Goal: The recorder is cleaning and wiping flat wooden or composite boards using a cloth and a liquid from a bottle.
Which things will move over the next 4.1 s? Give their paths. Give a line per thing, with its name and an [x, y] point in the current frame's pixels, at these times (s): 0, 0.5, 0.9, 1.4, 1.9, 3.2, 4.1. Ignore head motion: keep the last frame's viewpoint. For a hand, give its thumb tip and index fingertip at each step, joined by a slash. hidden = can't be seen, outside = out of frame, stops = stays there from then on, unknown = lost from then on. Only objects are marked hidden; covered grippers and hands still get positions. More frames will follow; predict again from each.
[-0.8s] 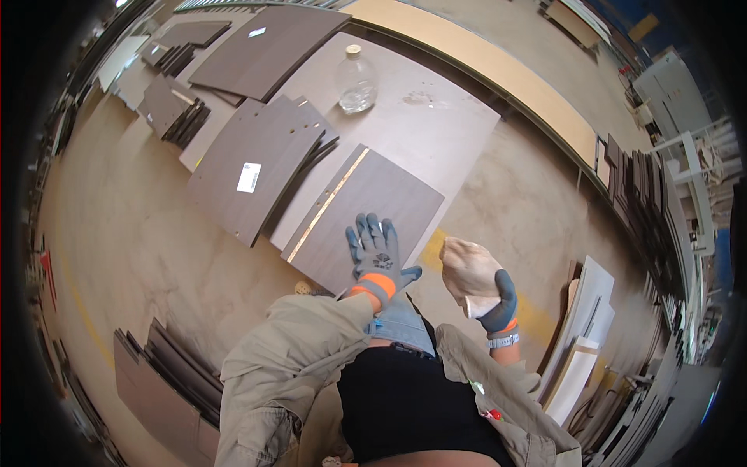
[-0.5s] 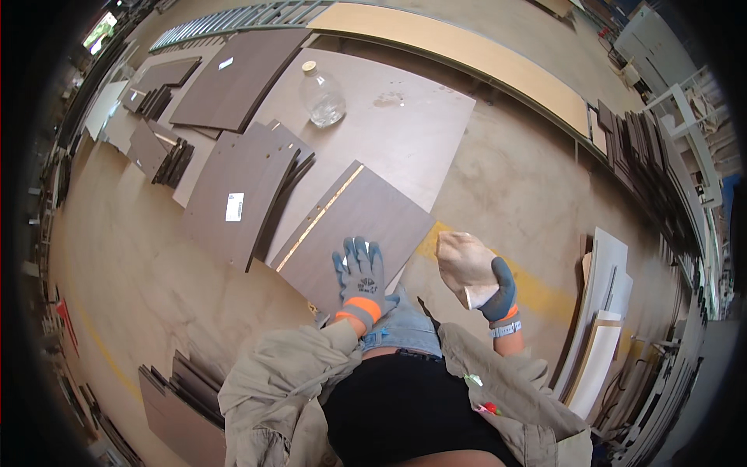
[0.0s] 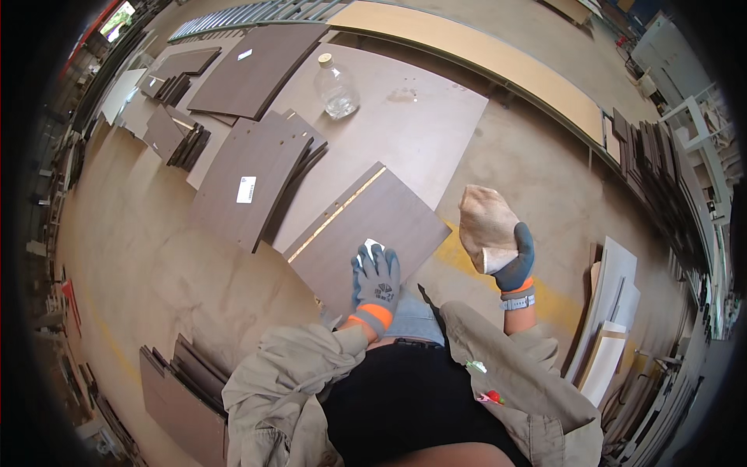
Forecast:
small brown board with groove and corner holes: [368, 241] [364, 235] [354, 228] [362, 231] [362, 230] [369, 233] [347, 233]
stained beige cloth: [487, 228] [498, 253] [491, 255] [481, 206] [405, 179] [309, 240] [332, 297]
left hand: [392, 286]/[386, 252] [392, 266]/[392, 232] [345, 211]/[343, 195] [362, 245]/[339, 211] [372, 257]/[348, 221] [357, 293]/[356, 289] [331, 307]/[330, 276]
right hand: [522, 226]/[497, 214] [530, 256]/[508, 240] [524, 260]/[504, 243] [459, 214]/[466, 206] [380, 201]/[400, 169] [308, 273]/[300, 242] [333, 331]/[319, 305]

